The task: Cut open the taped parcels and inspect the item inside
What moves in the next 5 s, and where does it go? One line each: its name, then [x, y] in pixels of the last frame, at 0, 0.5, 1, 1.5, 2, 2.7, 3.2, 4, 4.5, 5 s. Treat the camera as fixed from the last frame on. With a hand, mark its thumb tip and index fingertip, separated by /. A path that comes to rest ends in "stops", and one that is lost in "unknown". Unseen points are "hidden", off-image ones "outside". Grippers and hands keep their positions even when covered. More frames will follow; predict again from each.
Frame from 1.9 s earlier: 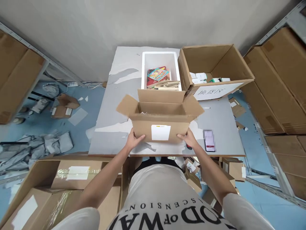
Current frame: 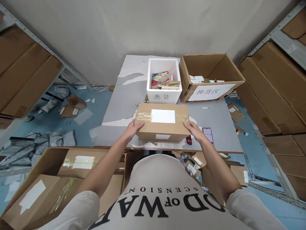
red and black utility knife: [189, 137] [189, 137] [191, 128] [192, 121] [147, 116] [174, 119] [195, 120] [191, 130] [194, 141] [196, 135]
left hand: [144, 122]/[142, 119] [147, 120]/[145, 117] [147, 125]/[140, 121] [156, 137]/[150, 126] [156, 137]/[149, 126] [157, 137]/[149, 127] [157, 137]/[149, 126] [157, 137]/[149, 126] [157, 137]/[149, 127] [150, 134]/[148, 126]

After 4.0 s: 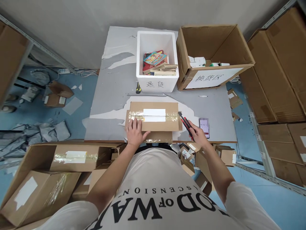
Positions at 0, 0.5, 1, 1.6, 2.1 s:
red and black utility knife: [186, 126] [189, 137] [192, 127] [189, 123] [188, 126]
left hand: [150, 131]/[141, 120] [150, 132]/[141, 121] [142, 129]/[139, 120] [138, 129]/[131, 121] [140, 131]/[136, 125]
right hand: [190, 128]/[188, 121] [192, 140]/[189, 132] [194, 129]/[196, 126] [190, 125]/[193, 121] [170, 132]/[169, 129]

